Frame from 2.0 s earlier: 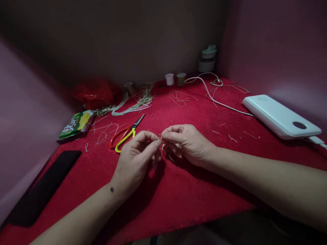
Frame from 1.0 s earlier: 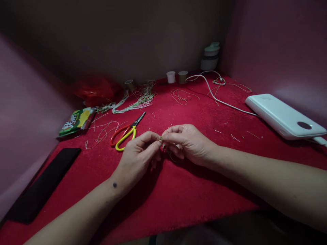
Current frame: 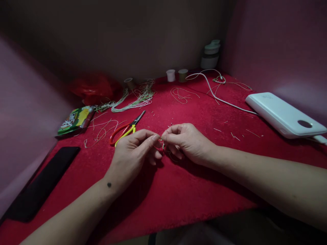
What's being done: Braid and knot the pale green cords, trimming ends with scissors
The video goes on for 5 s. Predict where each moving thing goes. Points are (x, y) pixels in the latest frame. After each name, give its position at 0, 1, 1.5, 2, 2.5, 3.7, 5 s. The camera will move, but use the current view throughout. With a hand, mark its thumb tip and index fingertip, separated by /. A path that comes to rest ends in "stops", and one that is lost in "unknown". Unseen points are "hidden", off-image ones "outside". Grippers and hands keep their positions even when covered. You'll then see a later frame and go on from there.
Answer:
right hand: (163, 140)/(165, 145) (161, 139)/(164, 142) (162, 143)/(164, 145) (164, 146)/(164, 148) (162, 146)/(163, 147) (163, 148)/(164, 147) (165, 143)/(163, 146)

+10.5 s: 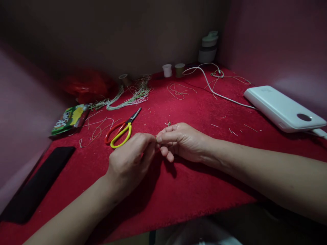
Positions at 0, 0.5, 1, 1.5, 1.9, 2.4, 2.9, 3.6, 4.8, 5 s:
left hand: (154, 145)/(157, 144) (155, 138)/(155, 142) (155, 139)/(155, 137) (155, 141)/(157, 140) (158, 145)/(158, 143) (157, 144)/(156, 141) (152, 138)/(153, 137) (155, 142)/(153, 145) (154, 143)/(152, 149) (154, 142)/(152, 150)

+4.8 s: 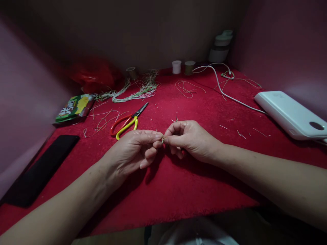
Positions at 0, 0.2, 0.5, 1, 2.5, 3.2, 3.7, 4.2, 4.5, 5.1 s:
pale green braided cord with red bead: (163, 142) (164, 142) (165, 140) (166, 139) (166, 139) (170, 138) (169, 140) (166, 140) (166, 139) (168, 137)
left hand: (162, 138)/(160, 144) (162, 137)/(161, 145) (164, 137)/(162, 145) (165, 141)/(167, 143) (160, 142)/(160, 145) (168, 147)/(172, 139) (164, 141)/(167, 140) (162, 142)/(166, 142) (165, 146)/(169, 141) (166, 145)/(169, 141)
right hand: (165, 141)/(167, 143) (166, 141)/(166, 142) (166, 139)/(167, 141) (168, 139)/(170, 142) (168, 137)/(171, 141) (170, 137)/(173, 140) (168, 136)/(171, 140) (166, 135)/(168, 138) (166, 133)/(168, 137) (169, 135)/(170, 137)

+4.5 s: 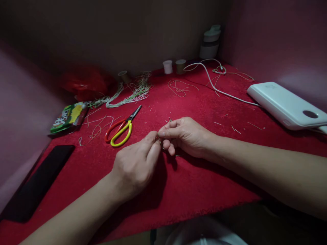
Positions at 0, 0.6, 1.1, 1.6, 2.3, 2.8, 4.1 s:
left hand: (158, 149)/(162, 143) (159, 148)/(162, 144) (154, 137)/(153, 140) (157, 138)/(159, 142) (161, 140)/(158, 152) (156, 143)/(159, 150) (160, 140)/(163, 152)
right hand: (159, 135)/(161, 139) (162, 137)/(163, 139) (159, 134)/(161, 136) (159, 136)/(160, 137) (158, 139)/(159, 140) (158, 141)/(160, 144) (161, 143)/(161, 146)

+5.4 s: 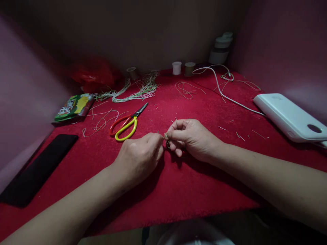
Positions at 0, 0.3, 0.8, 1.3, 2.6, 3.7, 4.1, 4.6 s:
left hand: (160, 143)/(160, 147) (163, 140)/(163, 136) (168, 136)/(164, 137) (165, 135)/(162, 139) (163, 136)/(161, 137) (167, 137)/(163, 140) stops

